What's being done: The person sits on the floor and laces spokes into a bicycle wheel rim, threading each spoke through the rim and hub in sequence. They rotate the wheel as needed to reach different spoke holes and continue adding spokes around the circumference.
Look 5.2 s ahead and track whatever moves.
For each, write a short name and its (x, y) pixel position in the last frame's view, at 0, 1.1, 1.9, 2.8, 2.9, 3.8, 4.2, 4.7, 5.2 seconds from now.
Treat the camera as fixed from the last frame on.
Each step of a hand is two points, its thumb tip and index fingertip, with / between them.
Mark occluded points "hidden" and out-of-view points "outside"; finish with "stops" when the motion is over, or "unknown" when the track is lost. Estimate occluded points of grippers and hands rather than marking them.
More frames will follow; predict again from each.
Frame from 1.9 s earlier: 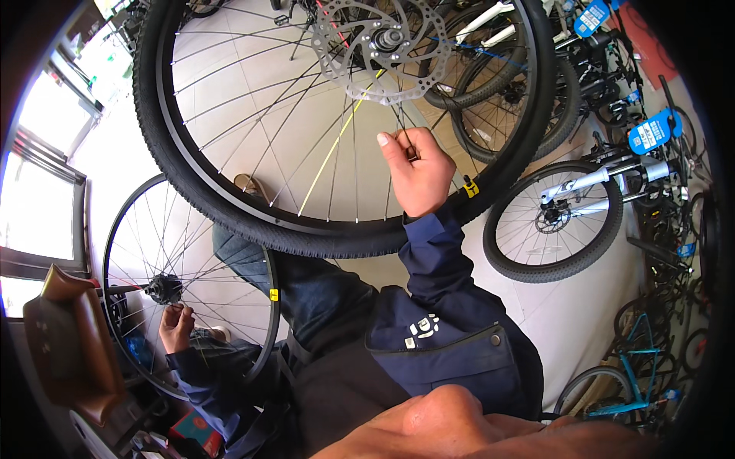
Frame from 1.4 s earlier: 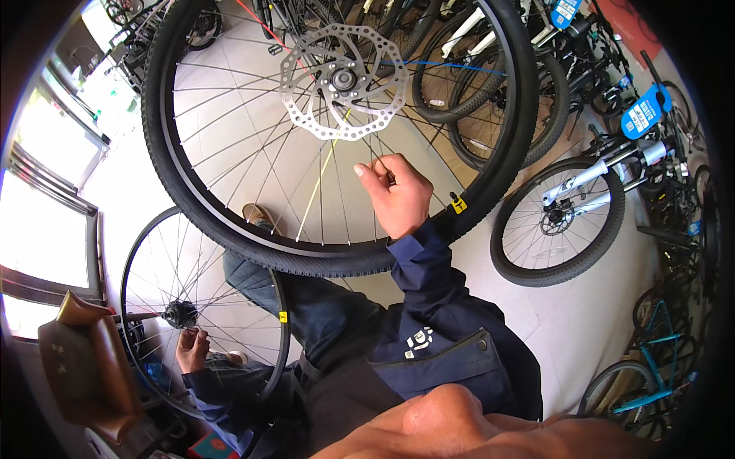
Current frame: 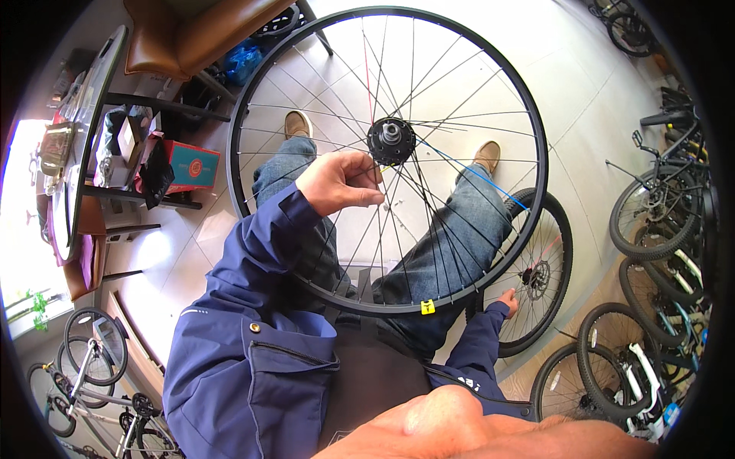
black spoked wheel without tire: (390, 146) (393, 147) (393, 149) (391, 149) (392, 150) (386, 147) (373, 148) (367, 164) (357, 178)
left hand: (381, 201)/(377, 184) (388, 207)/(384, 189) (389, 207)/(384, 192) (388, 199)/(385, 181) (387, 198)/(385, 181) (376, 277)/(392, 270) (361, 282)/(380, 276) (362, 289)/(380, 281) (367, 285)/(386, 280)
right hand: (512, 287)/(504, 296) (542, 271)/(549, 261) (477, 232)/(481, 225) (428, 283)/(427, 270) (408, 293)/(408, 277) (382, 294)/(387, 287) (414, 311)/(412, 303) (430, 235)/(431, 238) (402, 213)/(402, 212)

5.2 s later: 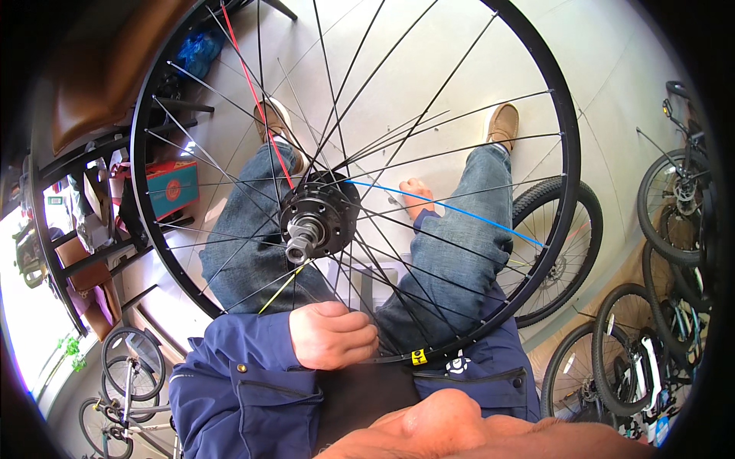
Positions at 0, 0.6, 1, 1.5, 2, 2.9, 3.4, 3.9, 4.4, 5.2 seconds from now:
black spoked wheel without tire: (327, 209) (342, 183) (349, 230) (348, 221) (348, 210) (343, 212) (336, 229) (333, 237) (333, 235) (328, 250)
loose black spoke: hidden hidden hidden hidden (428, 253) (505, 307) (406, 319) (404, 319) (399, 324) (395, 337)
left hand: (352, 343)/(372, 337) (374, 331)/(384, 327) (378, 339)/(397, 334) (364, 309)/(370, 313) (343, 290)/(349, 293) (373, 315)/(380, 315) (375, 320)/(378, 308) (370, 325)/(379, 313) (367, 325)/(370, 315) (365, 341)/(374, 334)
right hand: (404, 191)/(403, 191) (495, 272)/(500, 270) (394, 332)/(418, 328) (449, 342)/(461, 333) (427, 250)/(433, 250) (500, 307)/(505, 303) (412, 335)/(416, 332) (411, 332)/(414, 329) (408, 337)/(411, 333) (405, 350)/(401, 344)

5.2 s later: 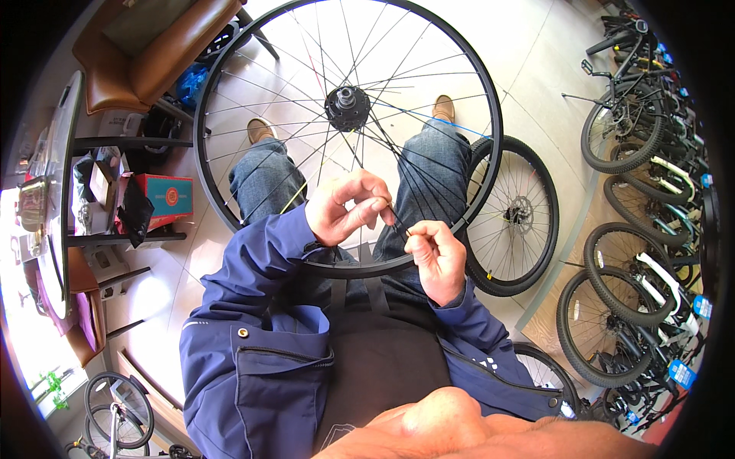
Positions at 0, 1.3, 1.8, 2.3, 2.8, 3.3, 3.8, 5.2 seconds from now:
black spoked wheel without tire: (347, 115) (347, 114) (344, 114) (333, 113) (330, 115) (331, 113) (328, 115) (350, 116)
loose black spoke: (402, 226) (428, 221) (434, 231) (469, 230) (467, 244) (466, 238) hidden hidden
left hand: (379, 205)/(385, 200) (343, 167)/(348, 148) (334, 168)/(332, 154) (314, 161)/(308, 142) (308, 160)/(304, 143) (307, 160)/(305, 145) (304, 164)/(301, 148) (339, 172)/(334, 159)
right hand: (415, 233)/(409, 237) (433, 228)/(430, 229) (443, 239)/(436, 239) (471, 231)/(467, 229) (466, 243)/(463, 246) (465, 237)/(464, 240) (485, 214)/(495, 213) (488, 219)/(479, 220)

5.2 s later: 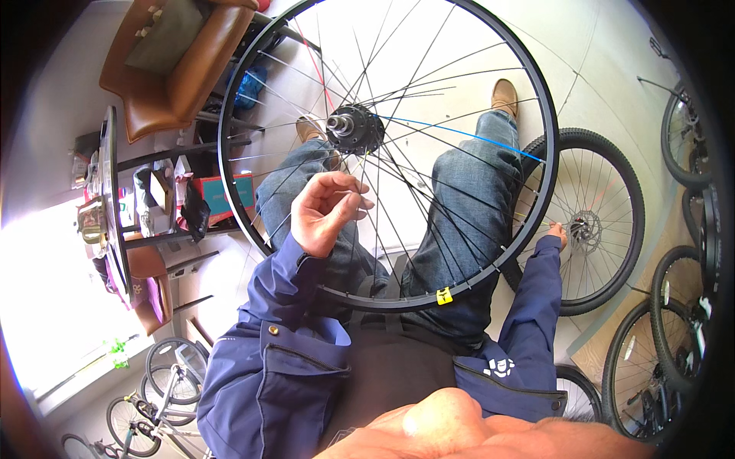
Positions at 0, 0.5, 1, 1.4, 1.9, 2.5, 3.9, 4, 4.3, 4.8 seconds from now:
left hand: (353, 196)/(349, 182) (354, 194)/(352, 181) (354, 194)/(352, 179) (353, 195)/(352, 180) (349, 196)/(348, 182) (348, 196)/(348, 181) (344, 196)/(346, 181) (344, 196)/(345, 181) (336, 192)/(336, 178) (330, 190)/(330, 179)

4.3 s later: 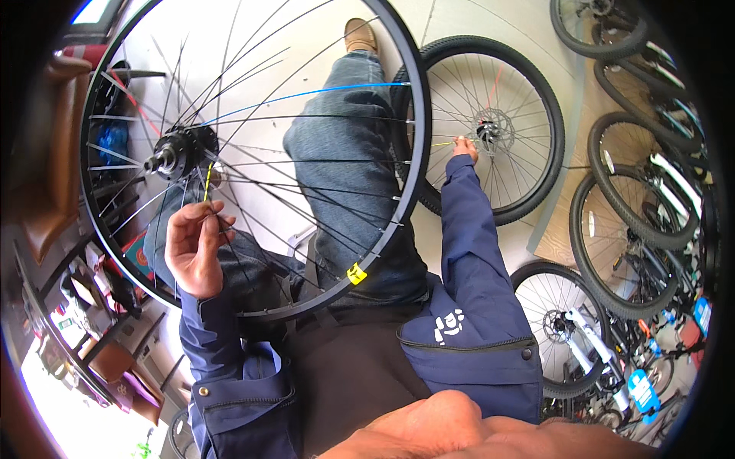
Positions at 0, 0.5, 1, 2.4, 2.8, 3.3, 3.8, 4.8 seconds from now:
black spoked wheel without tire: (202, 150) (199, 153) (197, 151) (196, 147) (196, 148) (196, 149) (198, 146) (207, 131)
left hand: (206, 219)/(201, 206) (201, 220)/(196, 209) (199, 219)/(193, 207) (196, 217)/(191, 204) (195, 217)/(190, 204) (195, 219)/(190, 205) (207, 213)/(202, 200) (242, 179)/(235, 166)
right hand: (459, 134)/(453, 137) (456, 134)/(454, 135) (475, 165)/(472, 164) (432, 176)/(433, 177) (451, 157)/(453, 158) (462, 145)/(458, 145) (456, 155)/(458, 153) (310, 232)/(310, 214)

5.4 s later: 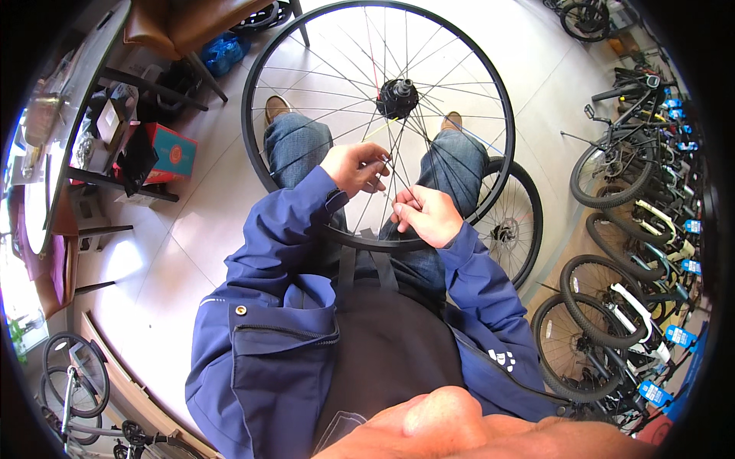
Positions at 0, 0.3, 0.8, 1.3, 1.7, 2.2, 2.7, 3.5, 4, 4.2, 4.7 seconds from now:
loose black spoke: (403, 184) (394, 187) (382, 187) (378, 188) (379, 189) (381, 206) (419, 196) (408, 207) (413, 239) (411, 264) (402, 275)
left hand: (380, 163)/(389, 159) (380, 166)/(388, 164) (369, 160)/(369, 157) (366, 152)/(369, 156) (355, 141)/(363, 150) (383, 159)/(388, 161) (396, 183)/(388, 170) (394, 198)/(399, 185) (383, 216)/(397, 207) (386, 213)/(396, 207) (390, 212)/(398, 207)
right hand: (395, 207)/(394, 208) (378, 200)/(376, 203) (369, 197)/(368, 200) (361, 210)/(360, 212) (366, 206)/(361, 210) (387, 203)/(380, 206) (401, 218)/(401, 209) (393, 224)/(395, 220) (424, 244)/(420, 238) (419, 275)/(412, 273) (405, 289)/(399, 290)

